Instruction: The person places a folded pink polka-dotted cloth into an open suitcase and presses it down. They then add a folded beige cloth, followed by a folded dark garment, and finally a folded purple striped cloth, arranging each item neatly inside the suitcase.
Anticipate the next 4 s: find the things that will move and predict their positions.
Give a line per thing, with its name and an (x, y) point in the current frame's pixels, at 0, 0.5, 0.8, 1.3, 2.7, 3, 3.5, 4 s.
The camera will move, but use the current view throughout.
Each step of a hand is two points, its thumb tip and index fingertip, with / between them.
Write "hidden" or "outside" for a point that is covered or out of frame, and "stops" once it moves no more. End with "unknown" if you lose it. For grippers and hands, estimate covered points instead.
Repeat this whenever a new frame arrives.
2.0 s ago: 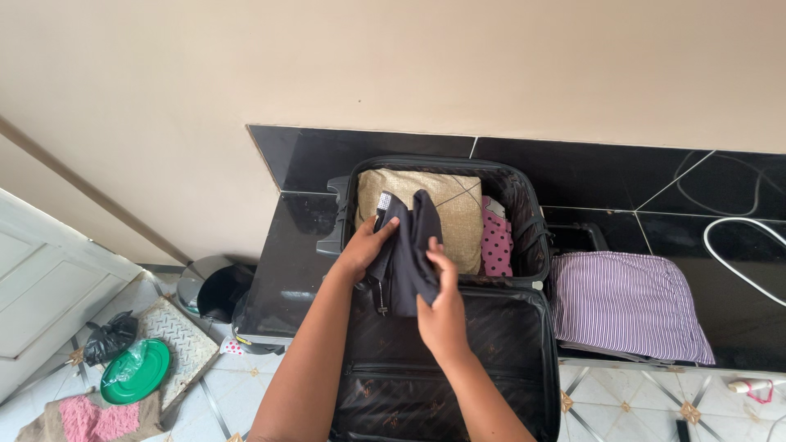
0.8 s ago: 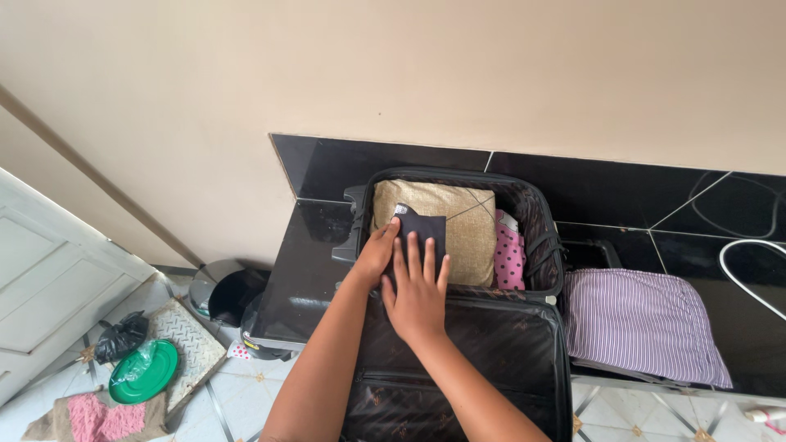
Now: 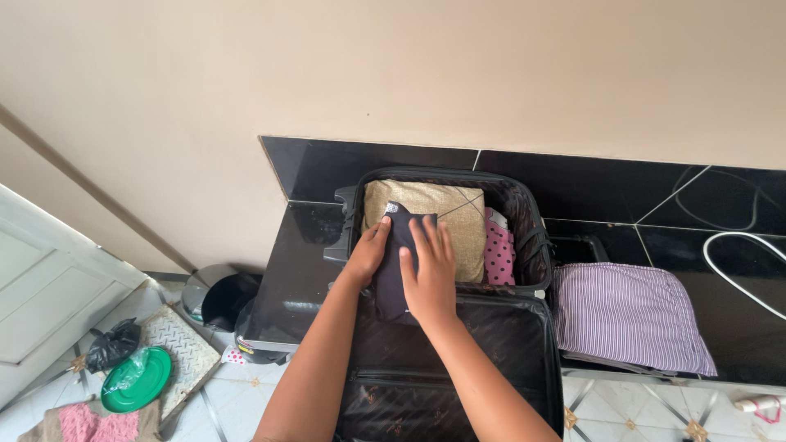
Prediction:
folded dark garment: (400, 260) (408, 261) (416, 263) (496, 230) (490, 235) (488, 238) (480, 246) (489, 242)
left hand: (386, 219)/(393, 224) (386, 220)/(390, 226) (392, 215)/(402, 221) (476, 192)/(482, 198) (453, 228)/(449, 203) (455, 227)/(449, 202) (449, 232)/(446, 202) (456, 225)/(446, 202)
right hand: (404, 252)/(415, 223) (401, 344)/(380, 318) (452, 308)/(454, 289) (500, 233)/(534, 203) (479, 254)/(494, 231) (502, 270)/(492, 231) (495, 273)/(493, 230) (478, 250)/(466, 217)

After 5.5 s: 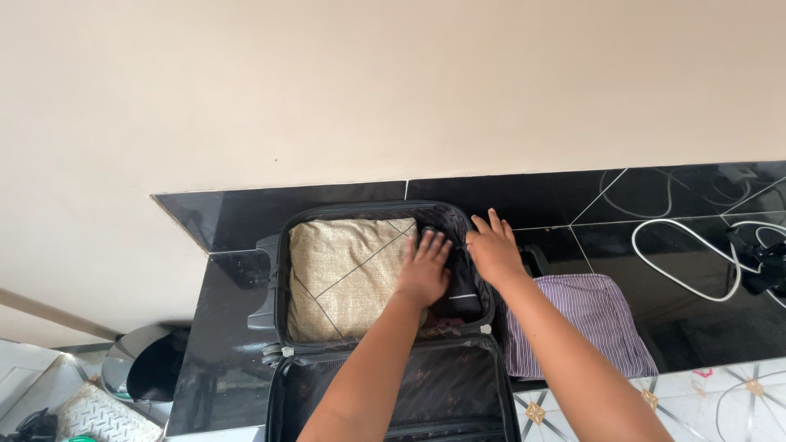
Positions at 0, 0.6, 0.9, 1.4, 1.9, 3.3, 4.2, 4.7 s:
folded dark garment: (454, 273) (454, 272) (444, 277) (436, 271) (440, 266) (441, 247) stops
folded purple striped cloth: (580, 325) (580, 325) (580, 325) (580, 325) (580, 325) (583, 319) (408, 332) (403, 328)
left hand: (450, 269)/(450, 238) (466, 292)/(462, 255) (437, 255)/(431, 235) (377, 251)/(362, 227) (359, 237)/(334, 221) (542, 302)/(531, 299) (350, 299)/(322, 288) (329, 293)/(321, 299)
right hand: (469, 246)/(471, 242) (510, 249)/(511, 233) (454, 265)/(444, 234) (457, 303)/(425, 249) (435, 309)/(432, 265) (623, 315)/(632, 317) (454, 328)/(460, 312) (345, 327)/(350, 293)

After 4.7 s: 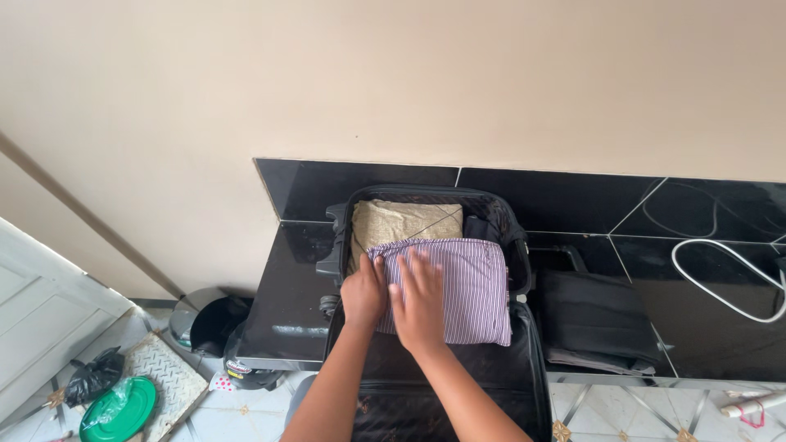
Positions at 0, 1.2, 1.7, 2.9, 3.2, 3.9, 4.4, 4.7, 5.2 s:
left hand: (379, 260)/(370, 266) (458, 297)/(453, 268) (406, 294)/(401, 265) (393, 260)/(378, 255) (392, 258)/(376, 256) (390, 250)/(373, 245) (449, 302)/(445, 271) (445, 299)/(439, 269) (444, 292)/(436, 267)
right hand: (393, 284)/(401, 256) (488, 269)/(500, 278) (492, 271)/(499, 280) (408, 279)/(418, 250) (425, 287)/(436, 264) (486, 302)/(511, 297) (485, 305)/(509, 304) (487, 304)/(514, 302) (536, 307)/(501, 302)

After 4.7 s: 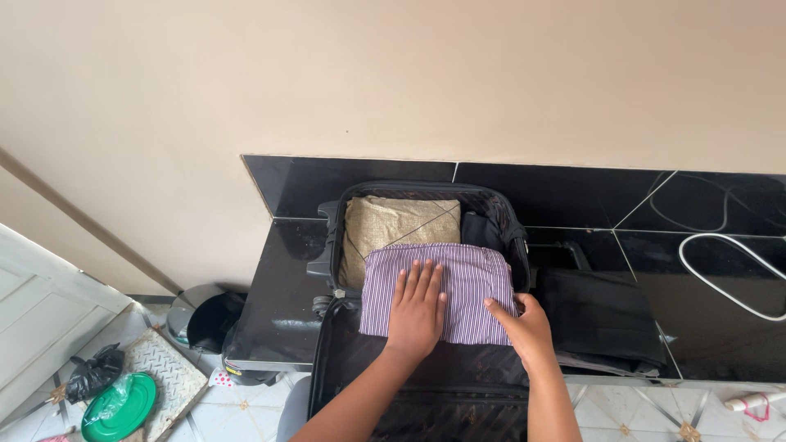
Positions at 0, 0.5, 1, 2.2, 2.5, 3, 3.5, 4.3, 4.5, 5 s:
folded purple striped cloth: (438, 293) (440, 292) (445, 295) (446, 291) (435, 286) (421, 283) (419, 293) (457, 300) (461, 304) (463, 296)
left hand: (442, 295)/(436, 265) (441, 288)/(433, 263) (444, 290)/(437, 266) (454, 298)/(444, 284) (450, 293)/(447, 267) (398, 252)/(414, 247) (426, 265)/(410, 246) (410, 262)/(417, 238) (425, 297)/(445, 244) (459, 227)/(452, 207)
right hand: (485, 299)/(514, 298) (536, 302)/(500, 297) (465, 316)/(483, 304) (455, 321)/(457, 304) (442, 322)/(453, 280) (423, 330)/(419, 283) (431, 344)/(411, 294) (507, 315)/(492, 302) (506, 316)/(490, 301) (505, 315)/(493, 318)

